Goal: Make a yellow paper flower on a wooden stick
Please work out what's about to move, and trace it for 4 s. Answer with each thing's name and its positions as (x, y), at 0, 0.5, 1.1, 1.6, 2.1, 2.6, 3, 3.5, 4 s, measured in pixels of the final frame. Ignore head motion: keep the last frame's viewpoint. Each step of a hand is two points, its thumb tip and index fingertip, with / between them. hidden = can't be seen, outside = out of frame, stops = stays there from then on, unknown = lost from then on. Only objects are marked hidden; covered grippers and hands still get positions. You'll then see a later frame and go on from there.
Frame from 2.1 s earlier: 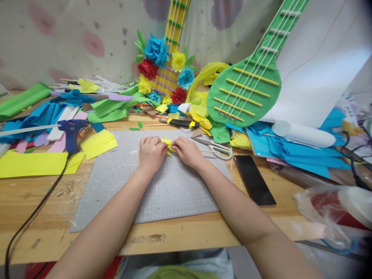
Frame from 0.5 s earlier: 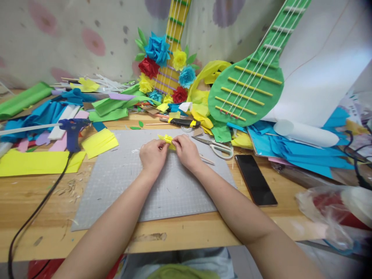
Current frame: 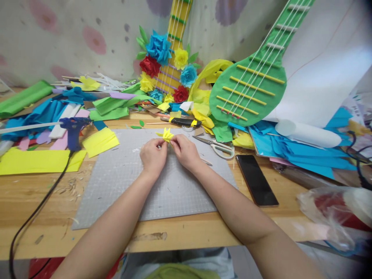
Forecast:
thin wooden stick: (189, 152) (190, 151) (190, 152) (191, 153) (186, 146) (182, 138) (184, 136) (176, 141) (183, 139)
left hand: (165, 142)/(165, 143) (168, 143)/(167, 143) (166, 145)/(166, 146) (163, 143)/(163, 145) (161, 142)/(159, 144) (159, 141)/(160, 140) (150, 144)/(149, 135) (163, 144)/(159, 140) (164, 146)/(162, 140)
right hand: (172, 142)/(170, 143) (174, 142)/(172, 143) (172, 144)/(171, 144) (172, 146)/(170, 143) (170, 150)/(171, 148) (180, 137)/(178, 139) (182, 137)/(181, 137) (168, 143)/(171, 143) (175, 140)/(177, 143)

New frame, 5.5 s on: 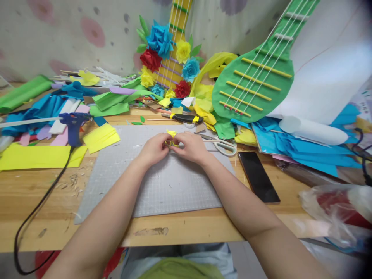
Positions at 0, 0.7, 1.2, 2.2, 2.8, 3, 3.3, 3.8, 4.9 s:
thin wooden stick: (189, 148) (189, 145) (189, 145) (189, 143) (192, 143) (190, 143) (189, 142) (188, 142) (189, 132)
left hand: (166, 147)/(173, 143) (169, 147)/(172, 141) (170, 142)/(170, 138) (168, 145)/(168, 136) (160, 139)/(163, 133) (159, 138)/(161, 133) (160, 139)/(162, 133) (161, 140)/(163, 135) (160, 136)/(159, 134)
right hand: (172, 147)/(174, 145) (175, 145)/(175, 145) (176, 141)/(174, 142) (176, 140)/(176, 139) (180, 138)/(180, 135) (178, 140)/(178, 137) (173, 141)/(176, 138) (173, 141)/(174, 138) (177, 135)/(181, 129)

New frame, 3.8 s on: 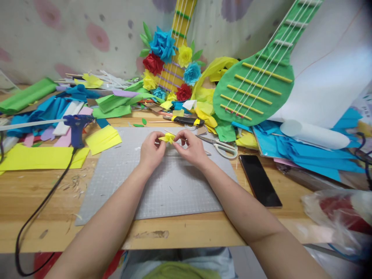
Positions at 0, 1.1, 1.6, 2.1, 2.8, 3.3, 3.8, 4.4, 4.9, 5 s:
yellow paper flower: (169, 138) (169, 137) (174, 136) (173, 136) (181, 145) (181, 145) (179, 139) (178, 137) (176, 137) (175, 138)
thin wooden stick: (189, 144) (191, 134) (193, 143) (191, 148) (195, 136) (197, 139) (198, 140) (201, 150) (189, 145) (189, 145)
left hand: (163, 142)/(165, 137) (161, 139)/(160, 137) (168, 145)/(165, 130) (174, 143)/(169, 131) (168, 150)/(173, 141) (174, 140)/(175, 131) (173, 139)/(170, 137) (170, 137)/(166, 135) (175, 147)/(174, 136) (177, 149)/(175, 135)
right hand: (175, 144)/(175, 141) (179, 137)/(183, 132) (185, 139)/(182, 137) (179, 143)/(177, 141) (189, 135)/(187, 134) (195, 141)/(195, 137) (189, 137)/(192, 134) (186, 139)/(189, 137) (180, 141)/(180, 137) (179, 143)/(179, 141)

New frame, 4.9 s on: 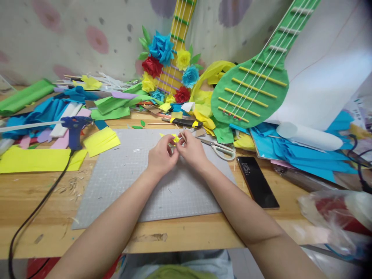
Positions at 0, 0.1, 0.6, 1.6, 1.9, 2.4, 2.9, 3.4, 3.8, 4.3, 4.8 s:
yellow paper flower: (175, 139) (174, 140) (172, 139) (168, 134) (172, 136) (171, 136) (171, 135) (170, 137) stops
left hand: (173, 149)/(173, 138) (175, 151)/(173, 137) (172, 146)/(169, 138) (172, 145)/(168, 138) (173, 145)/(170, 139) (170, 145)/(170, 138) (168, 143)/(171, 138) (168, 143)/(167, 135) (170, 144)/(170, 137) (173, 143)/(173, 135) (173, 143)/(174, 135)
right hand: (179, 143)/(178, 139) (177, 145)/(177, 143) (175, 143)/(174, 145) (173, 144)/(171, 142) (174, 142)/(172, 143) (174, 142)/(172, 142) (175, 142)/(172, 142) (175, 141)/(174, 140) stops

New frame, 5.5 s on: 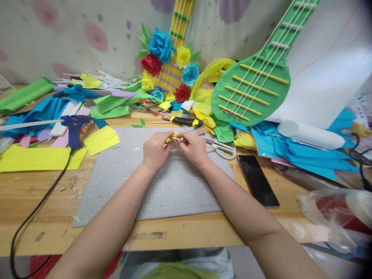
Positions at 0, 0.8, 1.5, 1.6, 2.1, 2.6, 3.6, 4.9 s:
yellow paper flower: (173, 137) (172, 137) (175, 147) (175, 147) (176, 146) (176, 147) (175, 148) (172, 146)
thin wooden stick: (191, 142) (190, 143) (188, 142) (188, 143) (189, 142) (189, 143) (192, 138) (183, 146)
left hand: (170, 141)/(174, 135) (170, 142)/(174, 138) (170, 141)/(172, 141) (170, 141)/(171, 141) (170, 141)/(171, 143) (167, 145)/(171, 144) (173, 144)/(173, 144) (169, 144)/(168, 142)
right hand: (181, 140)/(175, 138) (177, 142)/(174, 142) (177, 141)/(175, 143) (177, 141)/(175, 143) (178, 140)/(176, 142) (177, 142)/(176, 145) (182, 136)/(181, 136) (173, 141)/(180, 145)

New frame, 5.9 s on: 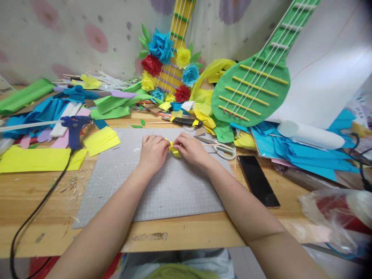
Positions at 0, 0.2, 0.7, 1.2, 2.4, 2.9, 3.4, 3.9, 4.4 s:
yellow paper flower: (174, 150) (174, 150) (174, 149) (172, 146) (170, 140) (169, 142) (171, 148) stops

